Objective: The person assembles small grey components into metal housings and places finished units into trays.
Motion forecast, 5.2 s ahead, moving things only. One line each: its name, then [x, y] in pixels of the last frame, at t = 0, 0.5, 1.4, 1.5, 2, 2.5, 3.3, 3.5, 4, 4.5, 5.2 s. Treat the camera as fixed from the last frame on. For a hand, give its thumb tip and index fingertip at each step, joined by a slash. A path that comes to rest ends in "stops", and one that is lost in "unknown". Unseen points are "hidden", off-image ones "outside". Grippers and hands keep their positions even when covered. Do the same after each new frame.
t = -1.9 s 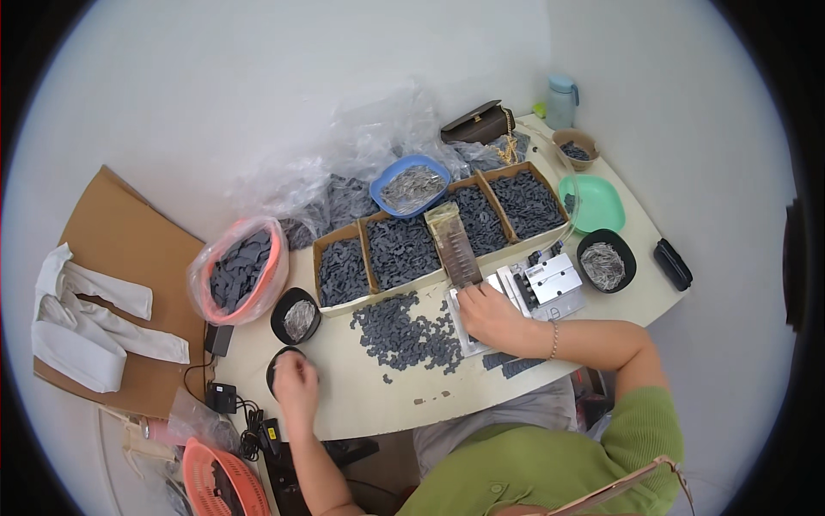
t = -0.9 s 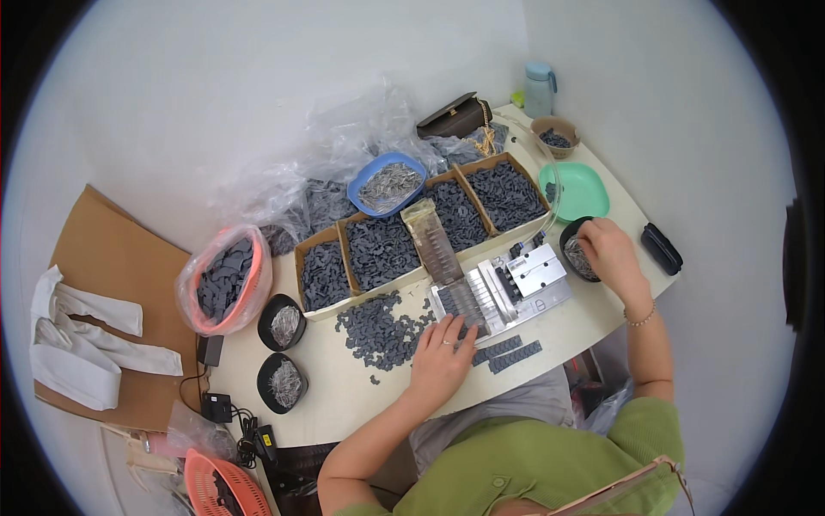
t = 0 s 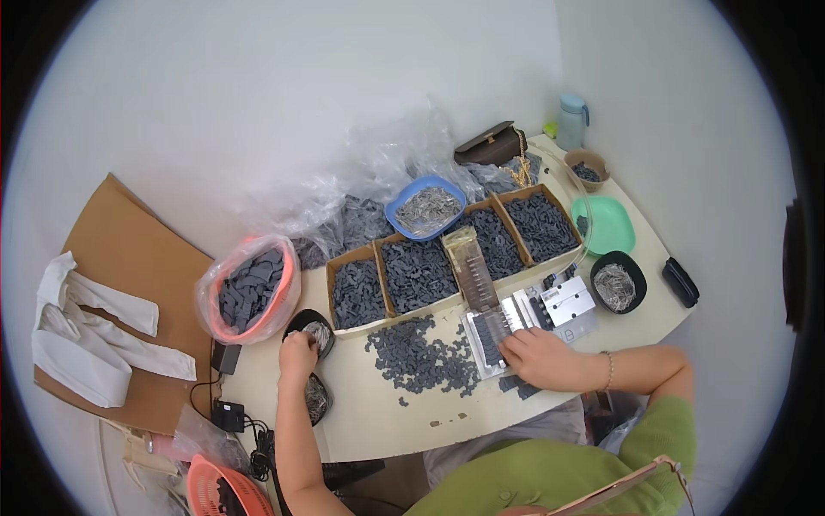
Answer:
left hand: [313, 344]/[313, 343] [308, 336]/[306, 337] [498, 365]/[498, 343] [499, 367]/[498, 343] [497, 365]/[479, 331] [498, 373]/[488, 330] [486, 376]/[497, 326] [487, 375]/[496, 324] [487, 364]/[478, 330] [490, 363]/[482, 329] [495, 365]/[485, 330]
right hand: [519, 363]/[514, 351] [427, 231]/[427, 225] [494, 302]/[493, 298] [496, 308]/[495, 304] [510, 329]/[499, 317] [518, 343]/[504, 325] [526, 349]/[512, 335] [522, 333]/[509, 321] [506, 332]/[492, 319] [510, 336]/[500, 323] [481, 269]/[484, 263]

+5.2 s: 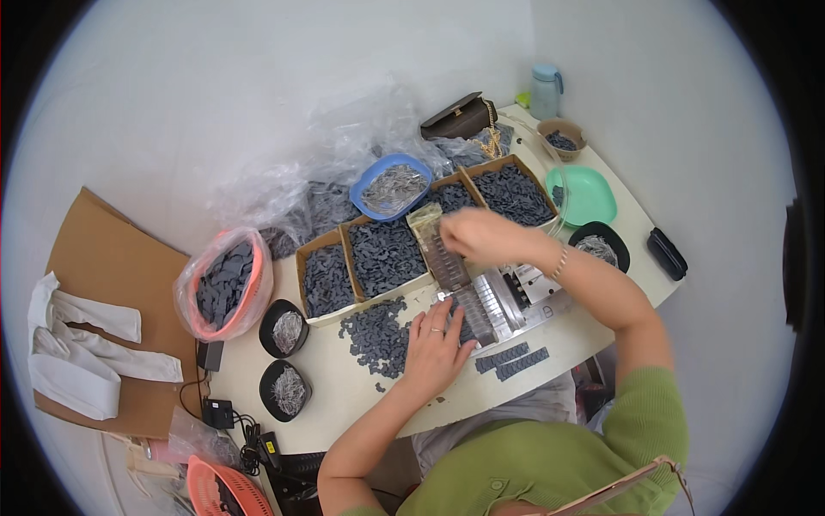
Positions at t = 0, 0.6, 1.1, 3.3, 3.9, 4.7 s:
hinged translucent jig cover: [437, 245] [444, 261] [469, 316] [440, 247] stops
left hand: [472, 346]/[458, 309] [476, 353]/[456, 313] [427, 339]/[414, 312] [230, 278]/[228, 278] [242, 273]/[229, 264] [352, 254]/[347, 242]
right hand: [450, 247]/[453, 240] [442, 256]/[437, 232] [495, 371]/[481, 360] [518, 252]/[509, 241] [526, 255]/[516, 243] [512, 301]/[505, 288]

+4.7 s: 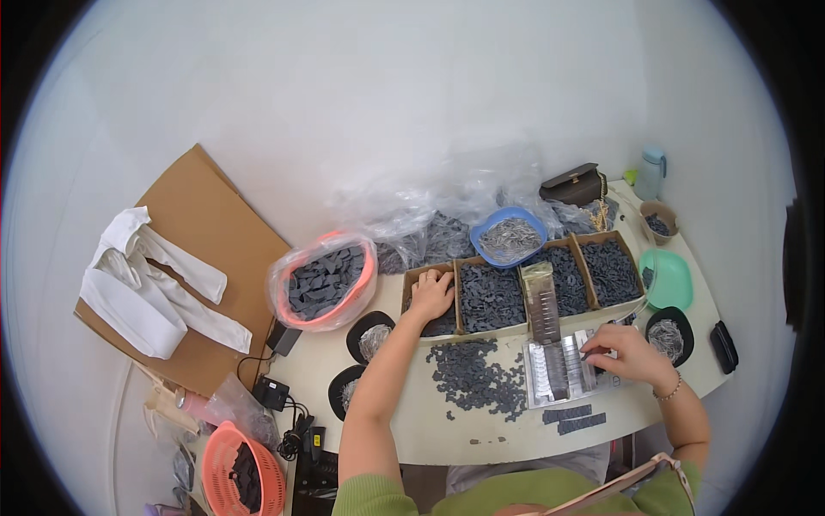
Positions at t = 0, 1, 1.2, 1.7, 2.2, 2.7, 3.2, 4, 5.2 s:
left hand: [453, 289]/[450, 276] [427, 298]/[429, 294] [477, 321]/[482, 309] [538, 407]/[539, 394] [483, 314]/[480, 312] [504, 317]/[505, 315] [532, 407]/[545, 387] [491, 361]/[496, 356] [523, 384]/[525, 374]
right hand: [591, 364]/[587, 352] [582, 376]/[578, 370] [573, 373]/[567, 366] [557, 385]/[554, 379] [553, 405]/[549, 398] [569, 301]/[568, 298] [567, 336]/[558, 332] [551, 400]/[542, 390] [539, 380]/[543, 368]

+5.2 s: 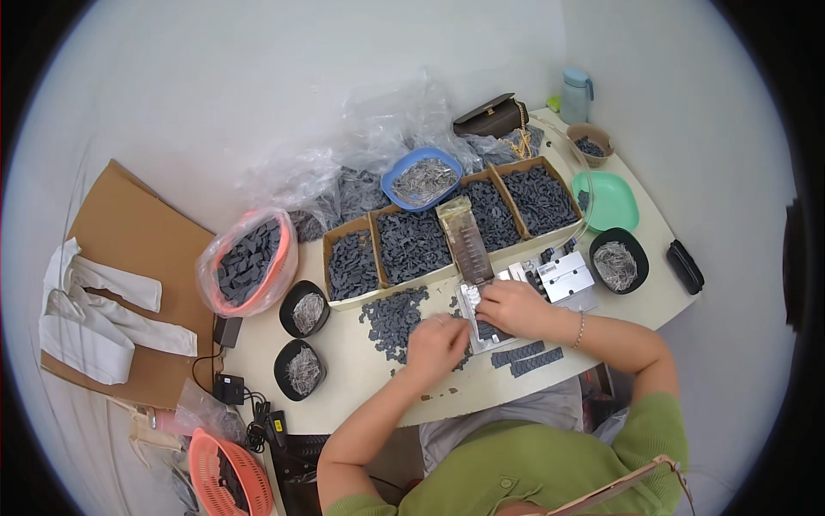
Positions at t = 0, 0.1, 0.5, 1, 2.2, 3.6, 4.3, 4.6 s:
left hand: [466, 329]/[466, 318] [453, 311]/[452, 302] [445, 300]/[446, 291] [473, 324]/[480, 310] [463, 313]/[469, 297] [303, 369]/[299, 368] [453, 340]/[450, 336] [491, 336]/[500, 327]
right hand: [482, 322]/[483, 309] [484, 331]/[481, 314] [460, 343]/[453, 337] [495, 297]/[491, 290] [543, 241]/[535, 231] [490, 305]/[487, 297] [610, 266]/[613, 262] [618, 262]/[620, 256]

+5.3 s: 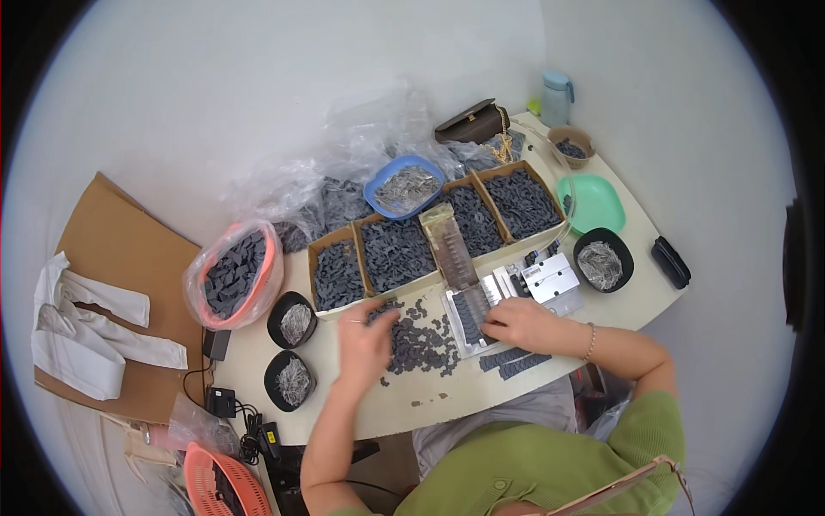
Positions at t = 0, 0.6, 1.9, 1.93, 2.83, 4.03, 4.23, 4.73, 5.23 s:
left hand: [386, 330]/[398, 313] [301, 325]/[298, 324] [444, 318]/[441, 315] [428, 316]/[425, 313] [476, 335]/[466, 301] [469, 342]/[478, 319] [466, 344]/[477, 322] [474, 339]/[470, 310] [478, 345]/[473, 315]
right hand: [501, 337]/[490, 331] [418, 198]/[420, 192] [472, 300]/[477, 292] [472, 302]/[477, 294] [495, 319]/[484, 299] [500, 311]/[481, 298] [501, 321]/[486, 307] [504, 320]/[488, 306] [501, 317]/[483, 299]

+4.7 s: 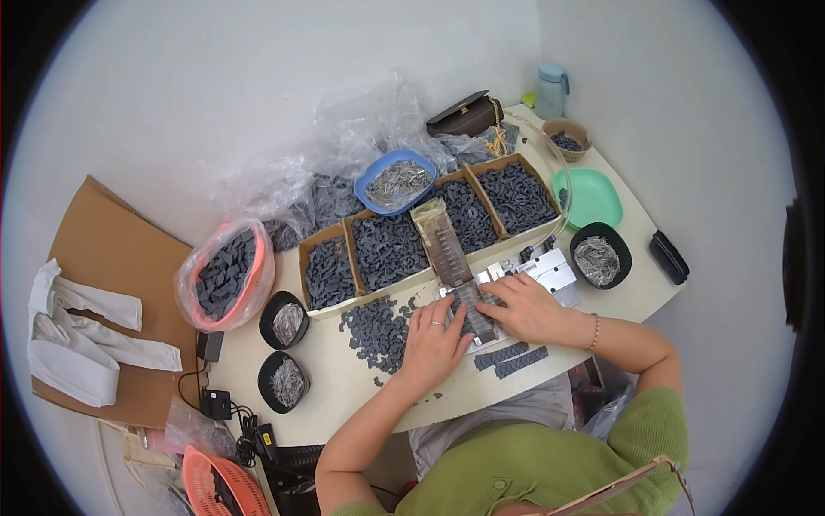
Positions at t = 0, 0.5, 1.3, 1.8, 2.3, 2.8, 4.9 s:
hinged translucent jig cover: [441, 241] [441, 241] [467, 305] [470, 311] [441, 243] stops
grey link strip: [469, 313] [469, 316] hidden hidden [461, 310] [425, 292] hidden
left hand: [469, 338]/[464, 308] [473, 343]/[467, 313] [420, 321]/[405, 293] [420, 339]/[418, 319] [465, 344]/[462, 336] [407, 299]/[405, 291] [467, 368]/[476, 345]
right hand: [499, 317]/[482, 303] [495, 314]/[477, 296] [488, 338]/[473, 329] [496, 366]/[481, 359] [453, 233]/[443, 206] [511, 201]/[503, 196] [481, 331]/[472, 322]

